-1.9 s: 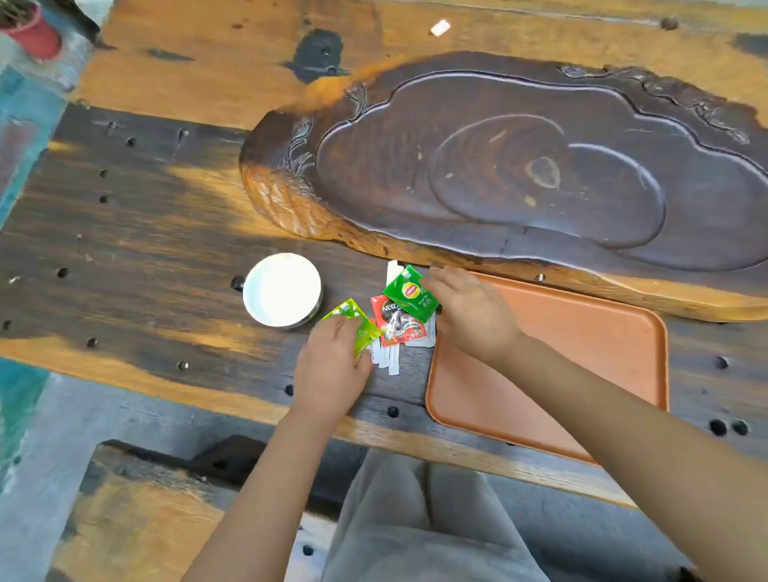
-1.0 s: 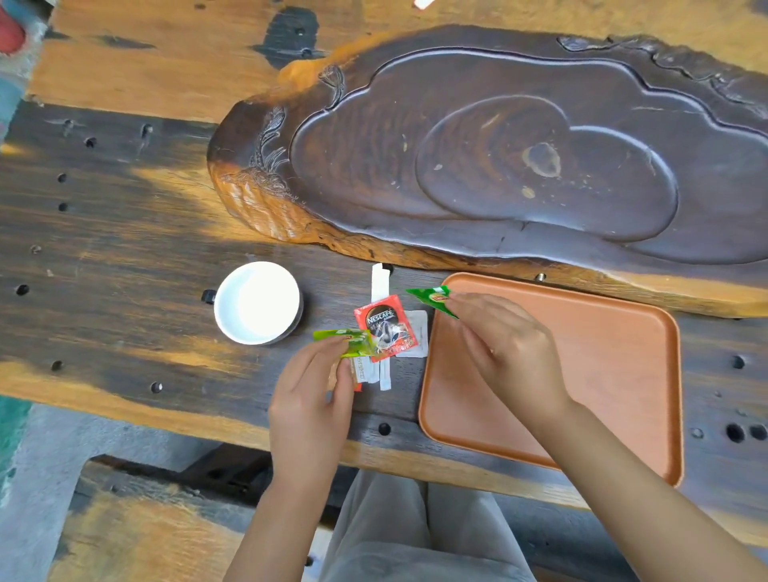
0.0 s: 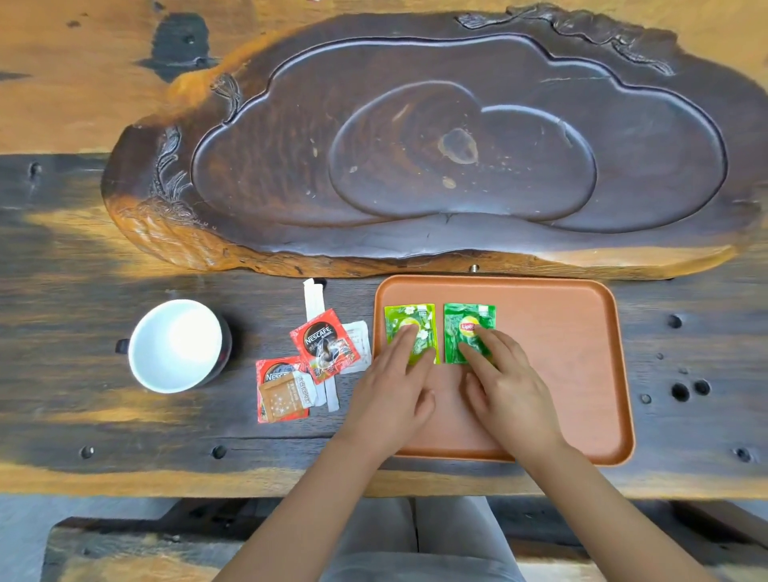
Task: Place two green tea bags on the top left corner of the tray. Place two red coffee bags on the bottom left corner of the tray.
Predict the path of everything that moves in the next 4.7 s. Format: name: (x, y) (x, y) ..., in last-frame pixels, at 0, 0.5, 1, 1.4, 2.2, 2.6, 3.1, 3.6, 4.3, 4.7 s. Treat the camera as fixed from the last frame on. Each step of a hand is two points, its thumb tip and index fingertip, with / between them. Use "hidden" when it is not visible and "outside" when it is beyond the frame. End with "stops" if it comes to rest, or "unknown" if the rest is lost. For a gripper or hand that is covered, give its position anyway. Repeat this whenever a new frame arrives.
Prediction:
light green Lipton tea bag: (410, 332) (409, 308) stops
dark green Lipton tea bag: (469, 331) (465, 308) stops
red Nescafe coffee bag: (324, 346) (324, 346) (324, 346) (321, 343) (325, 360) (327, 359) (439, 374) (474, 390) (471, 379) (472, 373)
red Nescafe coffee bag: (280, 378) (280, 378) (280, 378) (285, 380) (276, 376) (262, 382) (370, 389) (422, 392) (416, 373) (416, 370)
left hand: (428, 389)/(430, 349) (424, 351)/(429, 316) (347, 371)/(352, 340) (289, 431)/(283, 376) (287, 412)/(272, 362) (266, 417)/(253, 357) (378, 419)/(364, 360) (420, 425)/(410, 373) (435, 434)/(430, 386) (437, 434)/(430, 387)
right hand: (476, 373)/(467, 349) (474, 348)/(464, 326) (429, 352)/(416, 323) (364, 386)/(327, 354) (352, 382)/(333, 369) (350, 370)/(336, 361) (465, 392)/(450, 377) (475, 424)/(472, 408) (472, 409)/(466, 376) (474, 404)/(469, 372)

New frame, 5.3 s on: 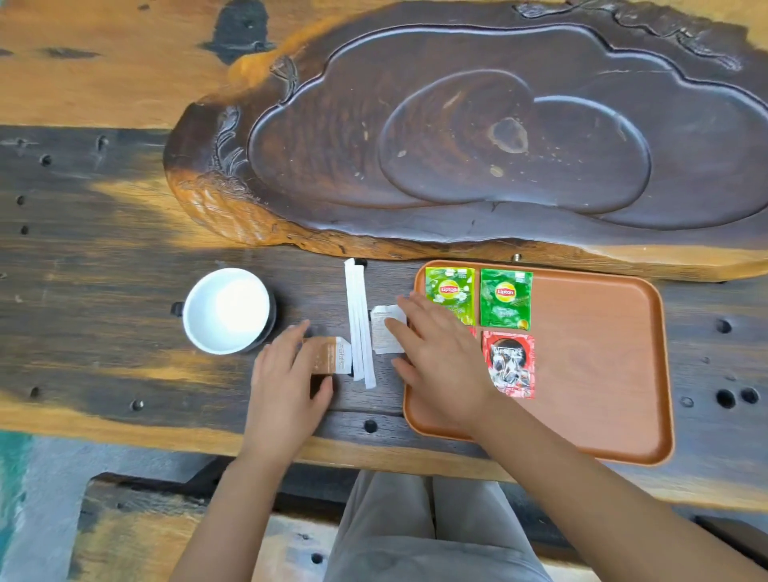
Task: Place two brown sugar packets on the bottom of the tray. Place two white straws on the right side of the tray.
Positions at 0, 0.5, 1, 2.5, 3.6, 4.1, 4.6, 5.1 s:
brown sugar packet: (329, 355) (329, 356) (337, 359) (437, 409) (457, 404) stops
brown sugar packet: (388, 329) (381, 328) (441, 328) (480, 413) (504, 417) stops
white paper-wrapped straw: (353, 319) (353, 319) (353, 319) (353, 319) (353, 319) (353, 318) (342, 317) (477, 348)
white paper-wrapped straw: (364, 325) (364, 325) (364, 325) (364, 325) (364, 325) (362, 322) (362, 322) (566, 336)
left hand: (326, 381)/(323, 342) (318, 384)/(319, 360) (331, 384)/(331, 380) (434, 453)/(448, 423) (408, 433)/(419, 401) (356, 329)/(342, 322) (337, 321)/(338, 330) (476, 347)/(478, 347)
right hand: (405, 366)/(399, 329) (409, 353)/(396, 344) (463, 330)/(459, 333) (497, 435)/(478, 409) (493, 430)/(486, 408) (368, 370)/(379, 352) (378, 339)/(376, 344) (566, 364)/(568, 371)

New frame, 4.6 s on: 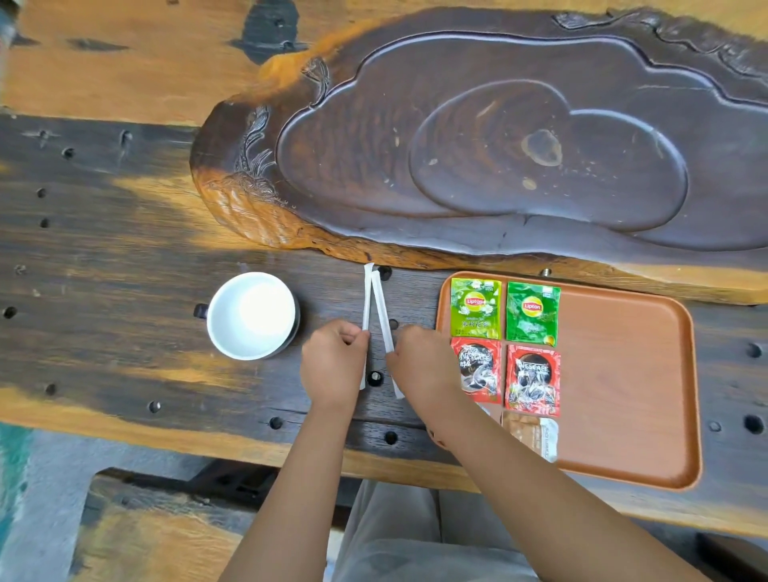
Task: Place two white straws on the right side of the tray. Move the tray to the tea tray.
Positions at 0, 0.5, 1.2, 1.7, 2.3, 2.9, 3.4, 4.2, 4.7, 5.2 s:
white paper-wrapped straw: (366, 325) (505, 364) (604, 378) (587, 378) (582, 381) (573, 135) stops
white paper-wrapped straw: (386, 331) (596, 355) (645, 379) (646, 381) (632, 383) (609, 136) stops
orange-brown plastic tray: (565, 377) (565, 377) (565, 377) (565, 377) (565, 377) (567, 377) (566, 383) (586, 293) (541, 120) (536, 130)
left hand: (361, 329)/(362, 339) (504, 363)/(508, 364) (597, 403)/(607, 374) (583, 443)/(593, 374) (581, 452)/(591, 381) (450, 347)/(435, 327) (434, 367)/(446, 352) (398, 290)/(418, 266) (394, 121)/(409, 105) (405, 130)/(416, 116)
right hand: (402, 349)/(399, 354) (596, 385)/(599, 391) (669, 406)/(685, 381) (648, 417)/(641, 366) (639, 421)/(629, 369) (690, 390)/(700, 368) (706, 420)/(683, 383) outside/(743, 275) (688, 140)/(670, 117) (668, 145)/(653, 124)

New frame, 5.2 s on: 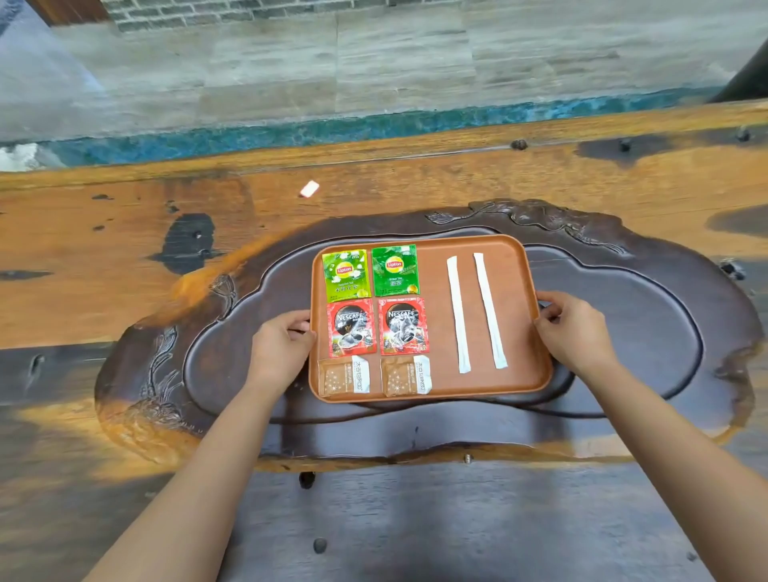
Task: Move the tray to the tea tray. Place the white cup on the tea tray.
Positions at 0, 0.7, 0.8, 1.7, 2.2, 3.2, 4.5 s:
white cup with dark handle: outside outside outside outside (156, 579) (143, 506) (269, 328)
left hand: (309, 332)/(319, 317) (314, 337)/(320, 317) (317, 337)/(316, 320) (204, 574)/(209, 545) outside/(96, 580) (93, 581)/outside (223, 335)/(227, 332)
right hand: (547, 317)/(530, 295) (556, 322)/(541, 297) (553, 325)/(543, 299) (388, 562)/(378, 523) (370, 556)/(353, 501) (371, 554)/(351, 503) (372, 555)/(347, 504)

